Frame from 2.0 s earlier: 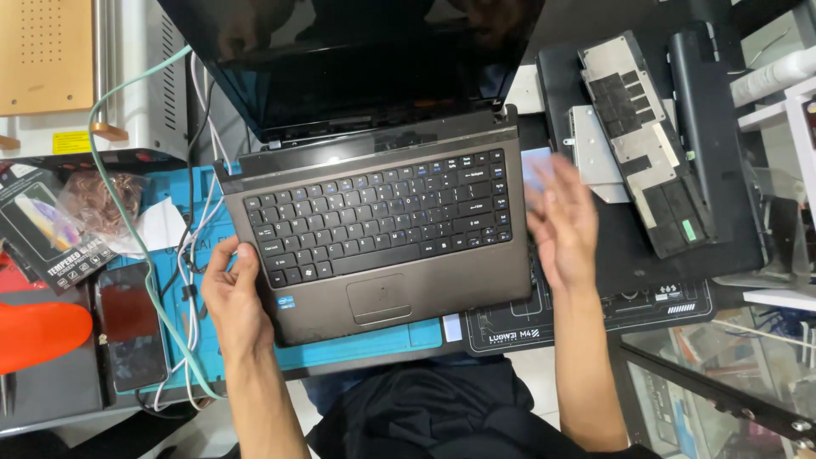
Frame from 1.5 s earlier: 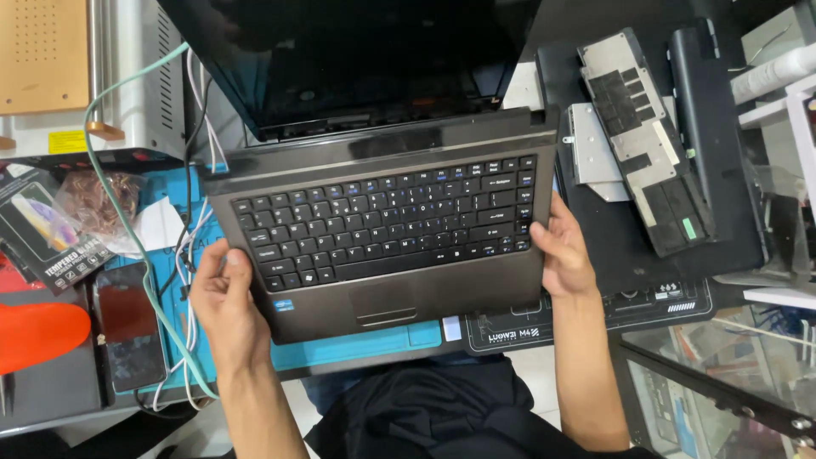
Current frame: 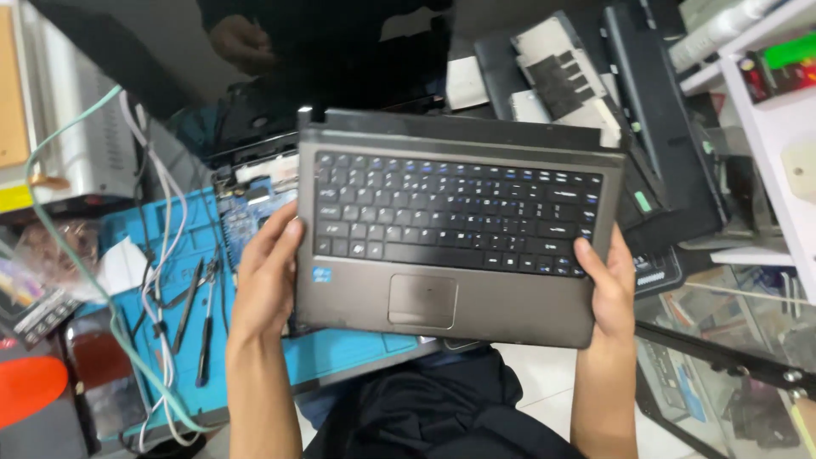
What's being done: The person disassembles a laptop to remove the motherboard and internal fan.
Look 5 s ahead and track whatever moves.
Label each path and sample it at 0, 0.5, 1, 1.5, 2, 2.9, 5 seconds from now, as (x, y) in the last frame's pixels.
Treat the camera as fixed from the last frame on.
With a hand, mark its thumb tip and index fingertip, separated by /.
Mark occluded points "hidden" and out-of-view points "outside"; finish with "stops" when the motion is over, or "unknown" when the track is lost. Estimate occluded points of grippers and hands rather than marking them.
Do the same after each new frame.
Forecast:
laptop top cover with keyboard: (453, 229) (571, 190) (579, 171) (577, 158) (577, 151) (597, 139) (597, 139)
open Acer laptop with exposed blue motherboard: (274, 147) (274, 147) (274, 147) (274, 147) (274, 147) (301, 208) (307, 200)
left hand: (298, 225)/(309, 201) (530, 68)/(530, 37) (583, 23)/(581, 2) (607, 20)/outside (601, 27)/outside (262, 303)/(219, 277) (236, 55)/(224, 40)
right hand: (574, 244)/(578, 203) (678, 298)/(696, 265) (667, 289)/(648, 278) (663, 284)/(643, 275) (672, 275)/(646, 270) (369, 299)/(369, 231) (330, 315)/(318, 255)

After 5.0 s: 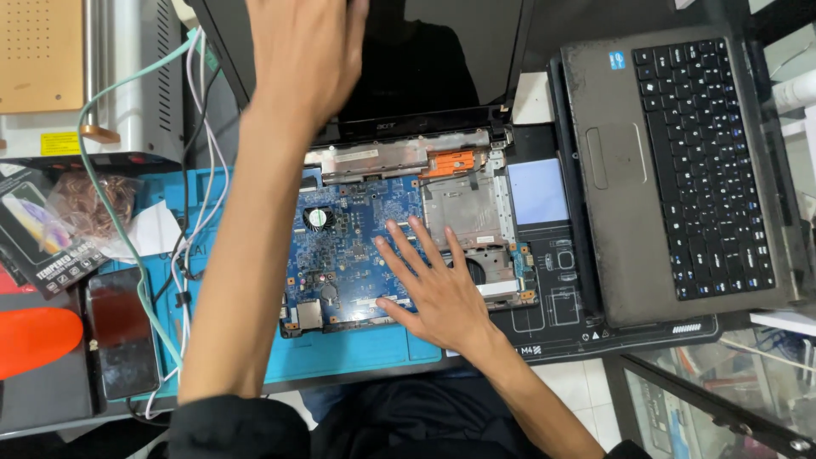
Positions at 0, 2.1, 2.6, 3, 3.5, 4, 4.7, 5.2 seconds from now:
open Acer laptop with exposed blue motherboard: (395, 189) (396, 194) (395, 190) (390, 191) (392, 213) (395, 212) (390, 217) (393, 218)
right hand: (378, 304)/(380, 241) (475, 146)/(527, 92) (423, 172)/(435, 116) (408, 183)/(413, 137) (401, 222)/(397, 168) (402, 231)/(396, 178) (414, 296)/(418, 238) (416, 307)/(420, 248)

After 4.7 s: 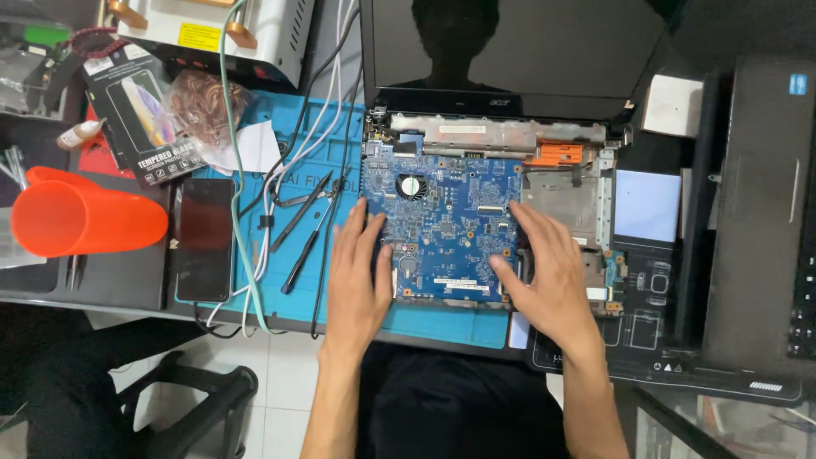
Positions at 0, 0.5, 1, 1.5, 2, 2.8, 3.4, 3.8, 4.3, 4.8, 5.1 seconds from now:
open Acer laptop with exposed blue motherboard: (487, 173) (491, 175) (489, 176) (488, 181) (485, 209) (485, 216) (487, 223) (489, 227) (488, 233) (489, 230) (486, 226)
left hand: (386, 249)/(377, 215) (378, 248)/(370, 211) (360, 243)/(343, 206) (351, 246)/(349, 210) (341, 273)/(341, 238) (345, 284)/(344, 253) (345, 287)/(344, 264) (346, 291)/(348, 271) (348, 290)/(353, 272) (348, 290)/(354, 270) (342, 291)/(338, 271)
right hand: (493, 260)/(516, 202) (492, 272)/(517, 214) (591, 244)/(628, 203) (601, 258)/(632, 211) (602, 298)/(630, 251) (598, 310)/(635, 269) (592, 316)/(618, 264) (590, 316)/(617, 266) (589, 329)/(613, 278) (588, 327)/(611, 275) (591, 318)/(612, 267)

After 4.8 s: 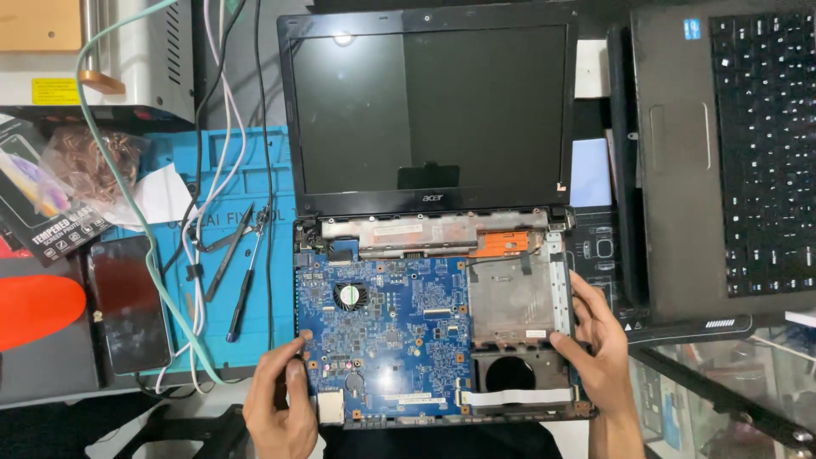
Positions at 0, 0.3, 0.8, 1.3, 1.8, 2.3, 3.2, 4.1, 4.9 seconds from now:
left hand: (295, 362)/(297, 340) (292, 361)/(283, 340) (288, 360)/(275, 331) (293, 357)/(279, 332) (293, 356)/(283, 327) (303, 310)/(280, 276) (320, 273)/(323, 261) (312, 271)/(323, 260) (324, 265)/(323, 260)
right hand: (551, 335)/(565, 274) (551, 328)/(563, 267) (555, 317)/(561, 263) (544, 298)/(558, 265) (440, 328)/(442, 255) (410, 338)/(407, 255) (369, 332)/(355, 274) (364, 325)/(344, 275) (364, 325)/(342, 277)

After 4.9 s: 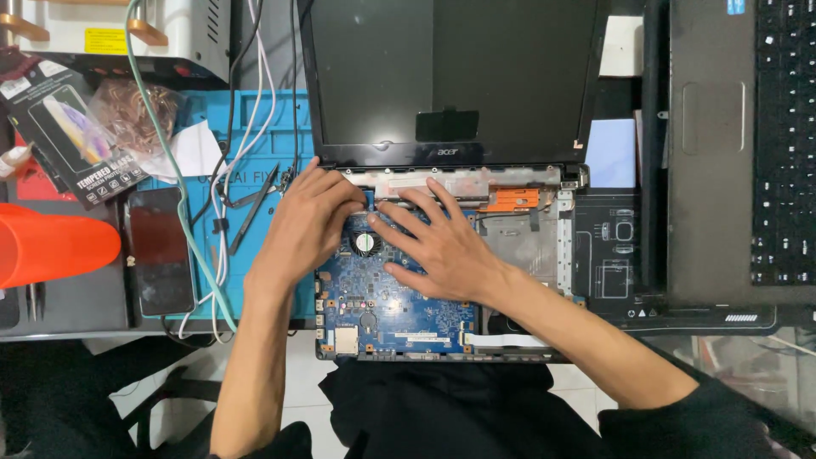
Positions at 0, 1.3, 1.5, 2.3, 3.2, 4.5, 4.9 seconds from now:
black-handled screwdriver: (263, 245) (263, 245) (263, 245) (263, 245) (263, 245) (240, 245) (274, 277)
left hand: (356, 206)/(355, 201) (360, 209)/(357, 202) (360, 209)/(358, 203) (320, 231)/(323, 217) (349, 231)/(343, 206) (244, 266)/(232, 255) (269, 301)/(266, 285)

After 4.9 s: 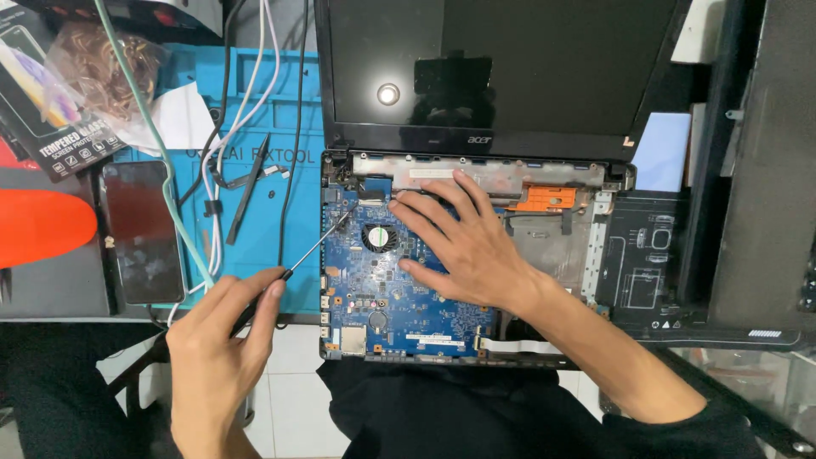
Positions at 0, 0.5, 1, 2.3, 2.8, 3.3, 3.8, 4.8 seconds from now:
black-handled screwdriver: (288, 273) (287, 272) (288, 271) (293, 266) (255, 246) (255, 266) (255, 305) (255, 305)
left hand: (277, 287)/(274, 270) (277, 287)/(274, 270) (276, 285)/(272, 268) (282, 278)/(278, 265) (255, 259)/(245, 249) (321, 205)/(316, 179) (365, 206)/(360, 188) (367, 208)/(374, 194)
right hand: (404, 266)/(395, 206) (404, 267)/(395, 208) (404, 269)/(395, 209) (406, 246)/(402, 190) (391, 196)/(399, 190) stops

